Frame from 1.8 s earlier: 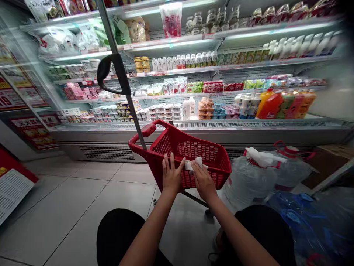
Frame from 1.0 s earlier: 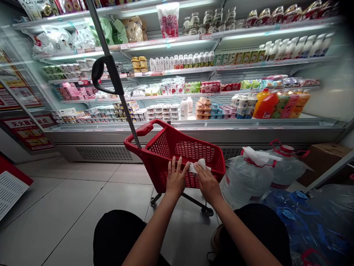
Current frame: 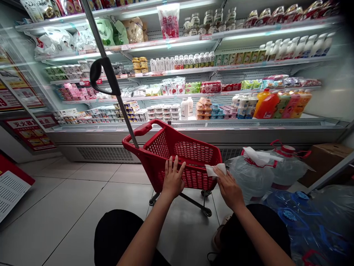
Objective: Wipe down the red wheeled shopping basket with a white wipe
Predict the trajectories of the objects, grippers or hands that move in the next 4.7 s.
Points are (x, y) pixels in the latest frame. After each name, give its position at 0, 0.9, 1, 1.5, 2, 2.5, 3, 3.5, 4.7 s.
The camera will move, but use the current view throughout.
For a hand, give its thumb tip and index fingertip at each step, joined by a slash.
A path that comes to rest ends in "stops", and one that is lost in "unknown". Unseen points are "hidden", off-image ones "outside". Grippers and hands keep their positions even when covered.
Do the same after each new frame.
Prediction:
red wheeled shopping basket: (175, 157) (171, 157) (171, 157) (170, 156) stops
white wipe: (216, 170) (210, 173) (209, 174) (193, 176) (192, 176) (188, 179) (197, 170) (203, 165) (195, 174)
left hand: (181, 180)/(185, 163) (182, 184)/(191, 167) (181, 183)/(189, 168) (177, 174)/(173, 165) (182, 184)/(182, 170) (180, 184)/(181, 171) (182, 186)/(180, 171) (179, 189)/(178, 172) (183, 187)/(176, 167)
right hand: (217, 179)/(213, 167) (212, 181)/(205, 171) (209, 182)/(203, 173) (203, 185)/(191, 175) (199, 186)/(189, 176) (193, 192)/(183, 180) (199, 180)/(193, 169) (206, 174)/(200, 163) (195, 182)/(188, 176)

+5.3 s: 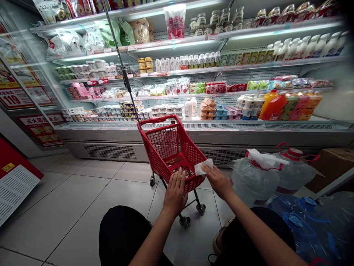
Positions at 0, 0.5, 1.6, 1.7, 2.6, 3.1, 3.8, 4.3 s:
red wheeled shopping basket: (172, 153) (170, 155) (170, 158) (171, 158) (168, 156) (169, 157) (162, 161) (164, 164)
white wipe: (203, 167) (195, 174) (195, 178) (194, 178) (194, 178) (192, 177) (186, 185) (188, 181)
left hand: (184, 190)/(186, 172) (183, 190)/(178, 172) (178, 195)/(177, 178) (177, 195)/(176, 179) (177, 194)/(178, 178) (170, 194)/(173, 181) (177, 205)/(175, 187) (175, 203)/(175, 186)
right hand: (208, 176)/(200, 166) (196, 184)/(189, 177) (196, 181)/(196, 185) (194, 182)/(195, 187) (197, 183)/(194, 185) (199, 183)/(191, 182) (196, 190)/(184, 185) (194, 193)/(185, 191)

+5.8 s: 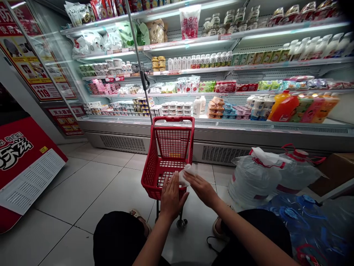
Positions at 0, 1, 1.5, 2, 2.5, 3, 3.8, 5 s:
red wheeled shopping basket: (169, 157) (166, 159) (170, 160) (180, 158) (183, 156) (184, 157) stops
white wipe: (186, 174) (183, 161) (182, 163) (187, 164) (178, 172) (180, 169) (173, 174) (182, 167)
left hand: (187, 191)/(178, 174) (175, 193)/(169, 176) (173, 191)/(165, 173) (168, 186)/(163, 170) (174, 185)/(171, 169) (171, 185)/(172, 172) (168, 185)/(168, 175) (170, 185)/(172, 173)
right hand: (191, 185)/(183, 176) (186, 168)/(179, 165) (185, 171)/(178, 167) (194, 173)/(183, 166) (186, 182)/(174, 174) (184, 179)/(175, 169) (179, 184)/(169, 174) (190, 177)/(180, 168)

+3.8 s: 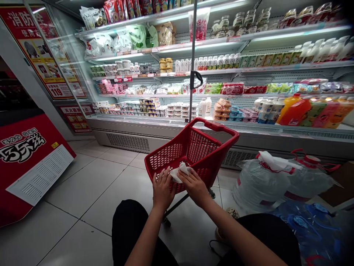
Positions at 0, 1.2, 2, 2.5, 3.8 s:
white wipe: (179, 173) (188, 167) (196, 162) (202, 159) (196, 165)
left hand: (173, 184)/(174, 174) (176, 184)/(178, 172) (192, 178)/(187, 162) (192, 182)/(190, 166) (196, 186)/(191, 168)
right hand: (185, 183)/(176, 173) (195, 177)/(186, 167) (202, 172)/(192, 163) (208, 170)/(200, 160) (202, 176)/(193, 166)

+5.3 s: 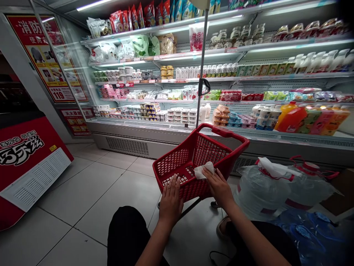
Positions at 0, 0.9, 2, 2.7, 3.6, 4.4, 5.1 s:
red wheeled shopping basket: (198, 163) (202, 164) (191, 160) (191, 160) (193, 160) (191, 163) (193, 163)
white wipe: (204, 170) (213, 167) (197, 171) (201, 178) (204, 185) (204, 196) (177, 172)
left hand: (179, 196)/(181, 179) (180, 195)/(183, 180) (177, 194)/(178, 177) (177, 199)/(184, 182) (197, 204)/(198, 186) (200, 204)/(206, 191) (171, 180)/(177, 171)
right hand: (208, 181)/(201, 169) (216, 178)/(211, 166) (200, 180)/(194, 171) (206, 189)/(199, 177) (201, 202)/(196, 187) (215, 208)/(207, 195) (210, 191)/(205, 178)

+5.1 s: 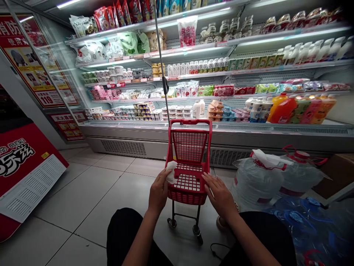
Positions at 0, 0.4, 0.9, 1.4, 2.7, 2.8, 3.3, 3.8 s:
white wipe: (171, 171) (178, 184) (185, 187) (185, 183) (180, 180) (182, 181) (197, 186) (194, 184)
left hand: (166, 180)/(172, 170) (180, 194)/(185, 181) (180, 200)/(193, 187) (184, 193)/(191, 182) (177, 189)/(185, 179) (178, 190)/(186, 180) (194, 197)/(204, 188) (192, 194)/(200, 185)
right hand: (206, 187)/(200, 175) (199, 195)/(198, 180) (199, 191)/(199, 177) (197, 200)/(198, 184) (203, 187)/(202, 186) (204, 184)/(204, 187) (211, 182)/(225, 171) (206, 180)/(217, 168)

